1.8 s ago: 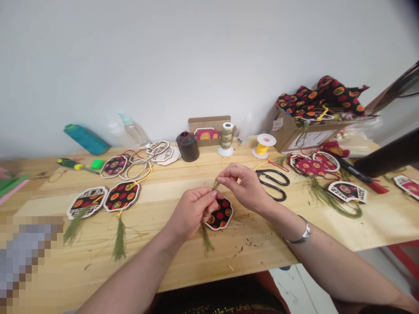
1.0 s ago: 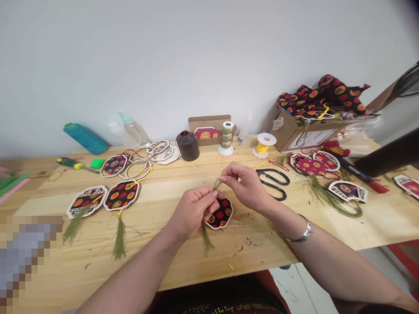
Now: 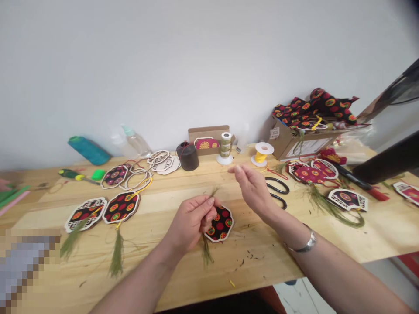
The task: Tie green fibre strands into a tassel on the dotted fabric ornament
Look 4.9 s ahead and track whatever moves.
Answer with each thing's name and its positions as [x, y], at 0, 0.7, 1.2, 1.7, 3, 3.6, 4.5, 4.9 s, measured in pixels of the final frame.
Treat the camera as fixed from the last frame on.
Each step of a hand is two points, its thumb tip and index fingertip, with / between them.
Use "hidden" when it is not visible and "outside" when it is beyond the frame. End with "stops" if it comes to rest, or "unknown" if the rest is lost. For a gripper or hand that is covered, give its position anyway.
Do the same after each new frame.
green fibre tassel bundle: [207, 218] [208, 221] [217, 207] [222, 207] [216, 206] [214, 219] [209, 216] [210, 215]
left hand: [216, 199]/[220, 206] [220, 202]/[223, 210] [222, 205]/[225, 216] [210, 194]/[218, 187] [220, 200]/[225, 204] [192, 187]/[197, 175] [217, 197]/[222, 199] [218, 197]/[222, 199]
right hand: [233, 167]/[227, 177] [213, 195]/[223, 204] [226, 179]/[226, 188] [223, 193]/[226, 204] [219, 187]/[225, 197] [209, 210]/[218, 220] [212, 193]/[220, 200] [212, 192]/[217, 200]

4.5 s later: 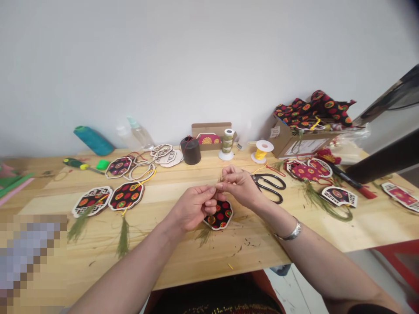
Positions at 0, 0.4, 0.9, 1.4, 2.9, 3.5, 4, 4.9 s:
green fibre tassel bundle: [211, 206] [212, 205] [212, 205] [207, 201] [196, 190] [197, 194] [201, 195] [208, 195]
left hand: [219, 189]/[224, 191] [220, 189]/[224, 191] [220, 190]/[222, 194] [216, 186]/[218, 189] [202, 177]/[203, 179] [203, 177]/[204, 179] [209, 179]/[211, 181] [217, 183]/[219, 182]
right hand: [215, 185]/[221, 192] [215, 184]/[219, 192] [217, 182]/[222, 189] [237, 162]/[237, 167] [239, 92]/[240, 99] [246, 61]/[248, 75] [205, 182]/[212, 192] [207, 196]/[218, 203]

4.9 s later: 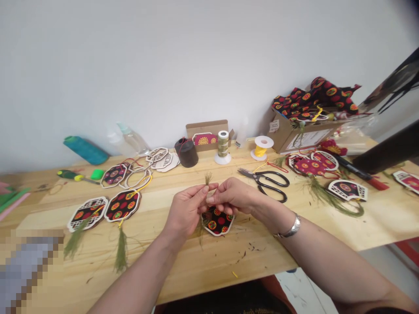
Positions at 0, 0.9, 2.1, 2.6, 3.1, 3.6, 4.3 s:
green fibre tassel bundle: [206, 201] [206, 203] [206, 205] [205, 202] [207, 202] [202, 194] [198, 185]
left hand: [214, 187]/[217, 185] [215, 190]/[219, 188] [216, 194]/[220, 199] [212, 189]/[215, 193] [217, 194]/[220, 195] [206, 187]/[207, 186] [206, 187]/[205, 183]
right hand: [205, 202]/[217, 207] [205, 202]/[220, 206] [213, 192]/[215, 195] [212, 184]/[220, 189] [210, 186]/[218, 190] [212, 180]/[202, 174] [205, 188]/[209, 198]

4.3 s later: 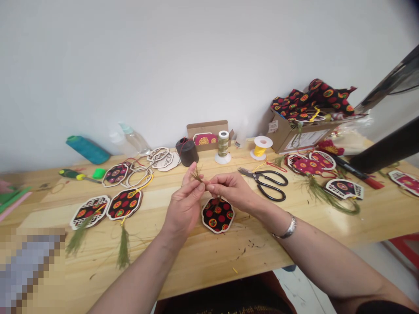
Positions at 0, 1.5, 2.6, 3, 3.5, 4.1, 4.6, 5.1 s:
green fibre tassel bundle: [199, 183] [205, 187] [206, 190] [203, 189] [201, 190] [198, 189] [200, 188] [203, 190]
black scissors: [264, 181] [264, 181] [264, 181] [264, 181] [262, 179] [250, 203] [231, 195] [233, 193]
left hand: [206, 185]/[206, 182] [204, 184]/[210, 171] [209, 190]/[214, 193] [208, 189]/[211, 192] [207, 187]/[209, 190] [204, 184]/[205, 186] [204, 185]/[206, 187] [208, 187]/[210, 191]
right hand: [206, 186]/[210, 196] [216, 187]/[210, 194] [217, 181]/[213, 185] [246, 171]/[242, 172] [267, 185]/[265, 181] [248, 184]/[235, 220] [225, 176]/[226, 212] [223, 185]/[232, 209]

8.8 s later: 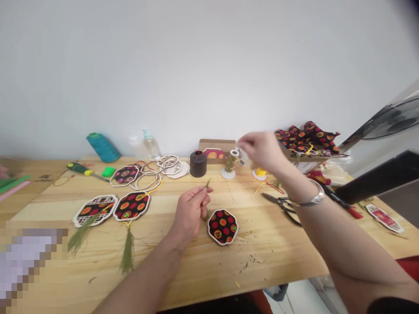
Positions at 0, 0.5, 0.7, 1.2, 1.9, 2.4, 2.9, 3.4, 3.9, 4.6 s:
green fibre tassel bundle: [206, 194] [205, 194] [205, 195] [205, 194] [211, 195] [205, 188] [214, 192] [226, 199] [225, 200] [218, 196]
left hand: [210, 188]/[211, 190] [208, 187]/[211, 191] [209, 187]/[211, 190] [210, 187]/[212, 190] [216, 192]/[215, 196] [212, 189]/[209, 190] [218, 192]/[220, 195] [226, 200]/[230, 206] [225, 200]/[229, 206] [223, 195]/[223, 200]
right hand: [238, 144]/[238, 149] [218, 170]/[220, 173] [219, 168]/[222, 170] [238, 135]/[236, 138] [228, 185]/[226, 190] [230, 204]/[223, 205] [231, 191]/[226, 195] [229, 190]/[229, 192] [232, 186]/[235, 190] [223, 197]/[223, 196]

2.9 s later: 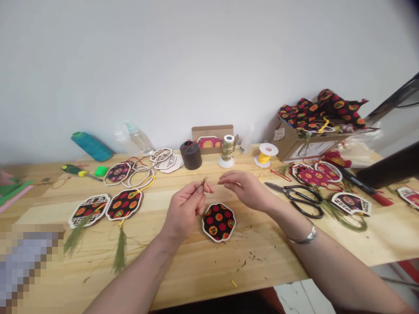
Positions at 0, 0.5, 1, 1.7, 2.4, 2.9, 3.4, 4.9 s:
green fibre tassel bundle: [202, 188] [217, 195] [217, 195] [208, 192] [210, 192] [210, 192] [208, 192] [214, 197]
left hand: [206, 188]/[210, 191] [216, 196]/[222, 202] [216, 196]/[222, 202] [213, 190]/[215, 196] [215, 192]/[216, 201] [216, 193]/[216, 201] [212, 191]/[214, 197] [218, 198]/[223, 202]
right hand: [225, 185]/[219, 189] [219, 184]/[220, 186] [222, 180]/[227, 184] [213, 192]/[212, 192] [213, 188]/[215, 188] [213, 188]/[215, 188] [223, 172]/[217, 181] [214, 192]/[217, 196]

